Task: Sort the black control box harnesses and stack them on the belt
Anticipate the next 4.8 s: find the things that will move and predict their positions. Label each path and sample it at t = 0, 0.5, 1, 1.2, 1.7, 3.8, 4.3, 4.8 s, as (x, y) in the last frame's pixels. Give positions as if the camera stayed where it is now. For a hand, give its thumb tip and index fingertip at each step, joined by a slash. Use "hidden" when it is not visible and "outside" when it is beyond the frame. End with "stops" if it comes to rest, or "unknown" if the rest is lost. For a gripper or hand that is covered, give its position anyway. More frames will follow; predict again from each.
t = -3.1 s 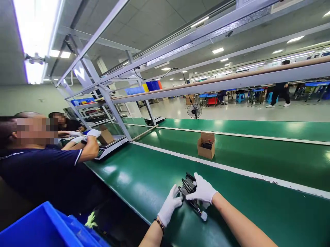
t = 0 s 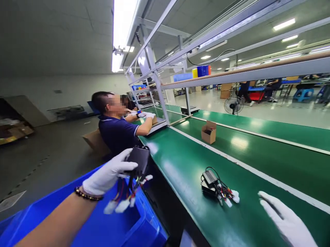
black control box harness: (138, 159) (172, 183) (202, 204) (214, 212) (216, 206) (274, 243) outside outside
black control box harness: hidden hidden hidden hidden (207, 218) (215, 217) stops
right hand: (262, 204)/(258, 196) (266, 244)/(256, 238) (263, 240)/(254, 230) (228, 227)/(225, 219) (221, 216)/(217, 194) outside outside/(311, 241) outside

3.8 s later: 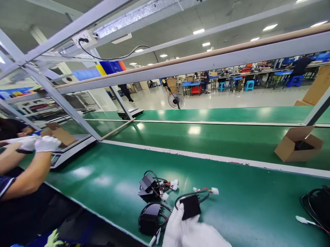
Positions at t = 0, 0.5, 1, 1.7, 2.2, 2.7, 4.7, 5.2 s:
black control box harness: (190, 207) (202, 231) (200, 230) (202, 222) (220, 210) (220, 210) (220, 210) hidden
black control box harness: (150, 218) (150, 218) (150, 218) (150, 218) (150, 218) (151, 215) (201, 211) (204, 215)
left hand: (182, 202)/(187, 198) (200, 245)/(197, 236) (190, 237)/(189, 235) (203, 233)/(195, 211) (205, 218)/(193, 206) (147, 225)/(141, 208) unknown
right hand: (185, 240)/(180, 235) (218, 191)/(209, 189) (222, 194)/(210, 193) (214, 189)/(214, 188) (220, 186)/(224, 186) (228, 178)/(233, 178) (205, 197)/(200, 196) (210, 200)/(204, 197)

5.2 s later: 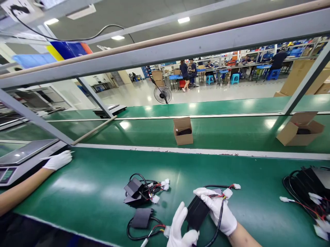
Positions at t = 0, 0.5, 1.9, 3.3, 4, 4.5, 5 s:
black control box harness: (197, 212) (200, 208) (204, 202) (218, 195) stops
black control box harness: (141, 218) (141, 218) (141, 218) (141, 217) (180, 224) (196, 221) (190, 223)
left hand: (194, 229)/(193, 232) (187, 205)/(204, 204) (195, 209)/(199, 194) (132, 229)/(138, 205) (182, 229)/(176, 209) (201, 236)/(191, 203) (181, 202)/(195, 209)
right hand: (203, 196)/(197, 194) (207, 188)/(200, 188) (212, 182)/(210, 178) unknown

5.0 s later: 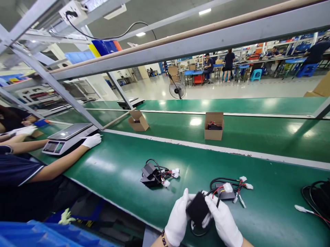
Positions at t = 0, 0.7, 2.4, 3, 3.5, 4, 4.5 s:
black control box harness: (197, 209) (202, 208) (223, 189) stops
black control box harness: (149, 170) (149, 170) (148, 169) (171, 184) (198, 205) (198, 201) (198, 204)
left hand: (190, 189)/(203, 199) (197, 216)/(188, 196) (153, 168)/(146, 160) (172, 196)/(170, 171) (189, 199)/(193, 199) (204, 203)/(196, 198) (209, 207)/(193, 208)
right hand: (207, 198)/(200, 195) (215, 199)/(210, 181) unknown

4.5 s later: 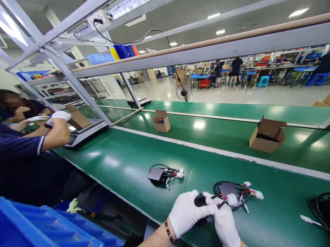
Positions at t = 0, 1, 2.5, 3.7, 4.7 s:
black control box harness: (202, 204) (207, 215) (203, 203) (200, 214) (225, 192)
left hand: (214, 208)/(198, 207) (207, 232)/(208, 192) (209, 212)/(206, 190) (186, 212)/(202, 211) (223, 186)/(220, 181)
right hand: (207, 197)/(202, 197) (215, 196)/(209, 195) (213, 194)/(210, 191) (243, 198)/(235, 187) (267, 187)/(257, 183)

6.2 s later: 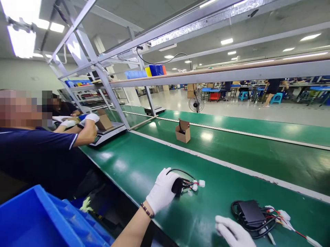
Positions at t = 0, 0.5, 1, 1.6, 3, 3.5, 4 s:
black control box harness: (176, 185) (213, 218) (205, 212) (193, 202) (202, 212) (192, 208) (203, 220)
left hand: (174, 188)/(180, 181) (211, 234)/(193, 190) (201, 204)/(203, 205) (189, 197)/(192, 197) (196, 203)/(200, 208) (187, 216)/(189, 208) (199, 229)/(197, 216)

